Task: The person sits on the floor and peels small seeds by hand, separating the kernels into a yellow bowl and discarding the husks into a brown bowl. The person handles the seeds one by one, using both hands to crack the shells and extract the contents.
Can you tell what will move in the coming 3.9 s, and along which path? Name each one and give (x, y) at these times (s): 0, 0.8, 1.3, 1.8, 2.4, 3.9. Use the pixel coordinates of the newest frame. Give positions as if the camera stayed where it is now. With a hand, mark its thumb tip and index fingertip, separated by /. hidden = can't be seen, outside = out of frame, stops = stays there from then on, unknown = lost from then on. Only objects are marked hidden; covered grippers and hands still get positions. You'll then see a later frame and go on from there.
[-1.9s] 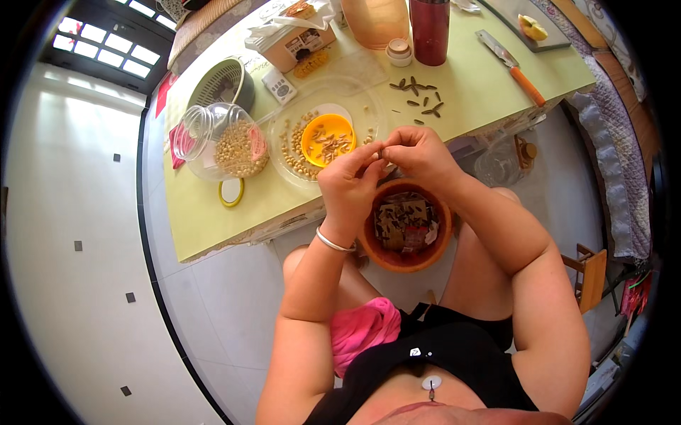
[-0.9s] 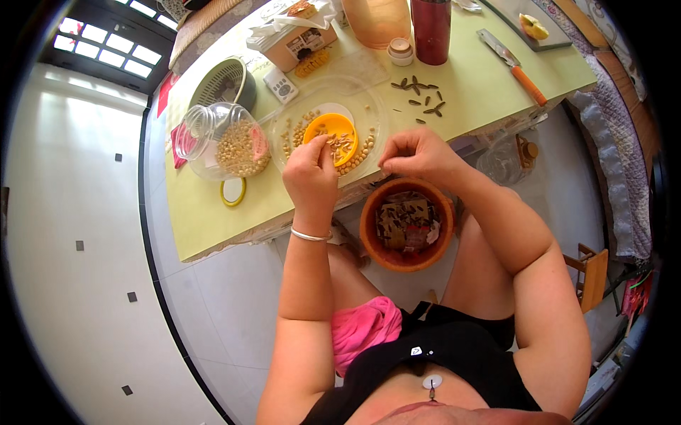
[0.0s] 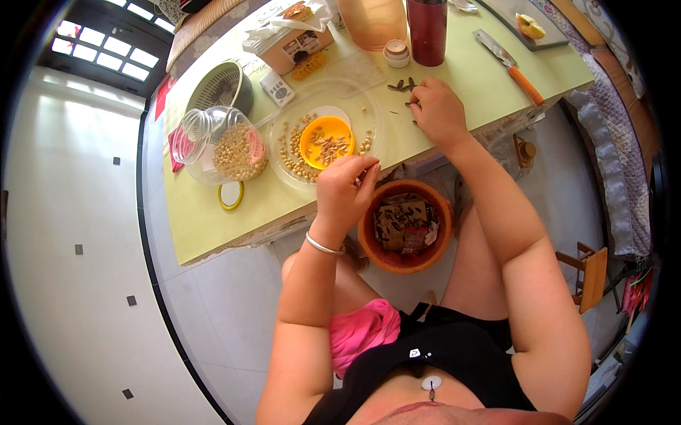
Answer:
dark sunflower seed: (410, 103) (372, 150) (378, 154) (380, 156) (380, 160) hidden
dark sunflower seed: (426, 113) (426, 113) (426, 113) (426, 113) (426, 113) (405, 107)
left hand: (376, 167)/(374, 164) (370, 154)/(370, 147) (377, 157)/(376, 148) (375, 162)/(375, 146) (360, 153)/(360, 142) (380, 162)/(379, 152)
right hand: (413, 102)/(416, 100) (378, 151)/(376, 150) (380, 154)/(377, 154) (383, 154)/(380, 155) (384, 159)/(382, 158) (409, 107)/(410, 106)

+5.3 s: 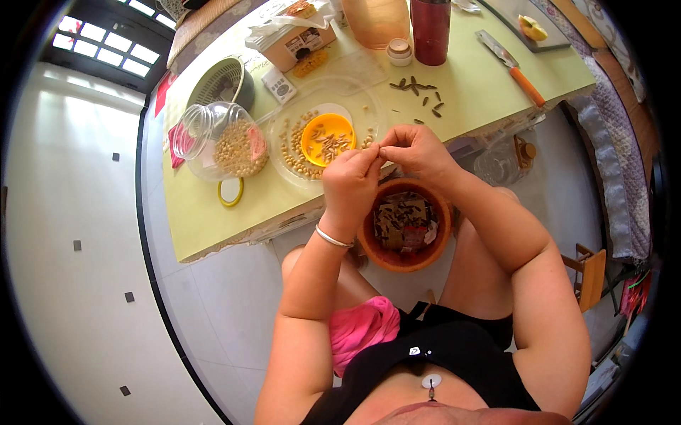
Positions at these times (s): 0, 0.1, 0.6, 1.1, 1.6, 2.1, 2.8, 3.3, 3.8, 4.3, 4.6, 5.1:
dark sunflower seed: (379, 151) (381, 154) (381, 150) (376, 151) (378, 159) (380, 192) hidden hidden hidden hidden hidden hidden
left hand: (379, 156)/(377, 144) (380, 157)/(380, 145) (381, 157)/(378, 142) (373, 154)/(373, 144) (375, 152)/(374, 150) (324, 142)/(325, 138) (314, 144)/(312, 138) (336, 153)/(337, 149) (333, 149)/(332, 148) (319, 142)/(317, 140) (319, 140)/(318, 136) (318, 137)/(319, 132)
right hand: (385, 152)/(383, 154) (383, 151)/(382, 154) (385, 149)/(386, 151) (382, 150)/(383, 153) (381, 155)/(380, 153) (387, 189)/(384, 188) (397, 195)/(398, 189) (393, 200)/(393, 193) unknown

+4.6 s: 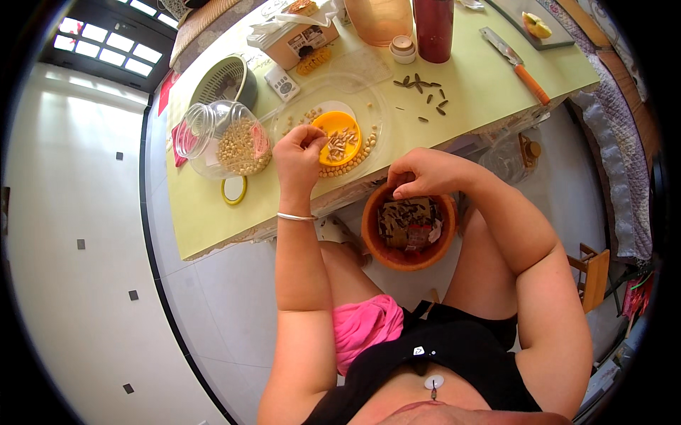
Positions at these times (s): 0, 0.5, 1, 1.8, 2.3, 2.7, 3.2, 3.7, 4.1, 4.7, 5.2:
dark sunflower seed: (441, 110) (441, 110) (441, 110) (441, 110) (441, 110) (441, 110) (441, 110) (440, 108) (387, 133) (380, 143) (380, 143)
left hand: (323, 138)/(322, 134) (322, 135)/(322, 131) (322, 134)/(323, 130) (336, 149)/(333, 143) (334, 145)/(333, 142) (320, 141)/(320, 138) (347, 169)/(348, 165) (406, 189)/(405, 182) (388, 149)/(388, 135) (376, 148)/(376, 138) (378, 149)/(377, 140)
right hand: (397, 196)/(394, 187) (396, 159)/(390, 159) (445, 81)/(435, 81) (445, 101)/(435, 101) (443, 103)/(434, 105) (439, 102)/(433, 105) (463, 91)/(460, 87) (446, 106)/(447, 105) (393, 133)/(391, 137) (382, 146)/(379, 149) (381, 143)/(379, 146)

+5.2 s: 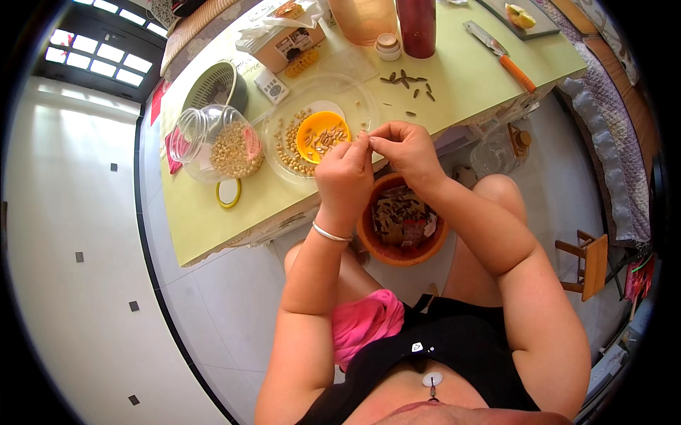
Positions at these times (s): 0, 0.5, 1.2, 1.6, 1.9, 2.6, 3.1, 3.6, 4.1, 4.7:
dark sunflower seed: (369, 138) (367, 144) (368, 146) (368, 148) (372, 157) hidden hidden hidden hidden hidden
left hand: (368, 145)/(366, 136) (366, 152)/(366, 139) (369, 154)/(362, 139) (365, 150)/(362, 141) (329, 143)/(328, 135) (341, 151)/(343, 143) (402, 187)/(403, 176) (363, 143)/(370, 130) (367, 144)/(367, 134) (367, 151)/(364, 139)
right hand: (370, 139)/(368, 142) (369, 146)/(372, 148) (374, 144)/(376, 147) (375, 146)/(374, 148) (376, 154)/(374, 155) (433, 88)/(432, 73) (406, 88)/(408, 84) (373, 144)/(373, 147) (371, 138)/(372, 142) (369, 144)/(369, 147)

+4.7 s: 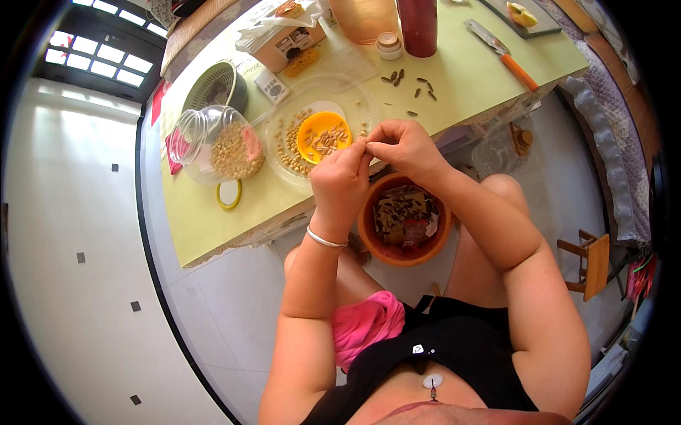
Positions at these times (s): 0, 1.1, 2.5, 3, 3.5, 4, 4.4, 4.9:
dark sunflower seed: hidden hidden (387, 146) (368, 141) (374, 149) (374, 150) (371, 149) (370, 155)
left hand: (367, 151)/(364, 140) (366, 150)/(364, 143) (385, 161)/(378, 150) (363, 147)/(364, 136) (373, 152)/(372, 141) (373, 155)/(373, 141) (372, 157)/(367, 141) (364, 150)/(362, 143)
right hand: (369, 145)/(369, 148) (371, 146)/(370, 147) (389, 99)/(362, 123) (372, 142)/(370, 145) (374, 147)/(373, 150) stops

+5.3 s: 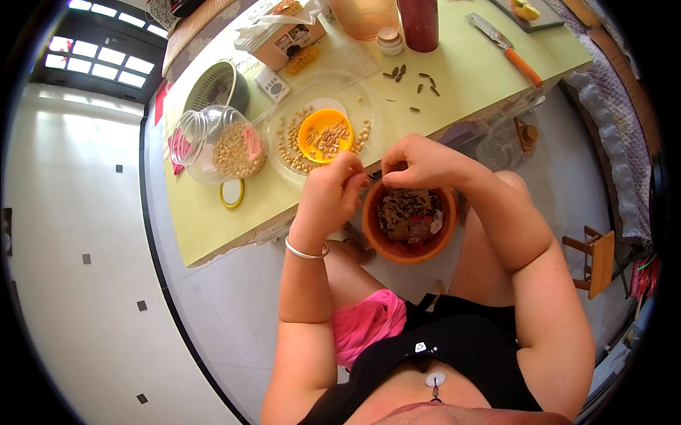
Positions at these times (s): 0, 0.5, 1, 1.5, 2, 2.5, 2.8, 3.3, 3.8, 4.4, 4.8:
dark sunflower seed: hidden hidden hidden (383, 91) (376, 136) (372, 134) (371, 138) (369, 141) (373, 145) stops
small bunch of sunflower seeds: (395, 73) (395, 73) (393, 95) (390, 118) (387, 142) hidden hidden hidden hidden hidden hidden
left hand: (361, 173)/(357, 171) (331, 140)/(327, 134) (342, 142)/(340, 136) (355, 140)/(352, 126) (367, 140)/(371, 130) (369, 142)/(371, 131) (370, 145)/(368, 133) (368, 145)/(367, 135) (371, 148)/(371, 138) (368, 148)/(363, 135) (357, 148)/(357, 139)
right hand: (392, 182)/(391, 180) (417, 80)/(407, 62) (406, 89)/(402, 93) (391, 92)/(385, 89) (382, 128)/(376, 127) (373, 137)/(374, 140) (375, 138)/(375, 143) (372, 142)/(374, 146) (373, 143)/(374, 146) (379, 144)/(378, 146) (379, 142)/(380, 144)

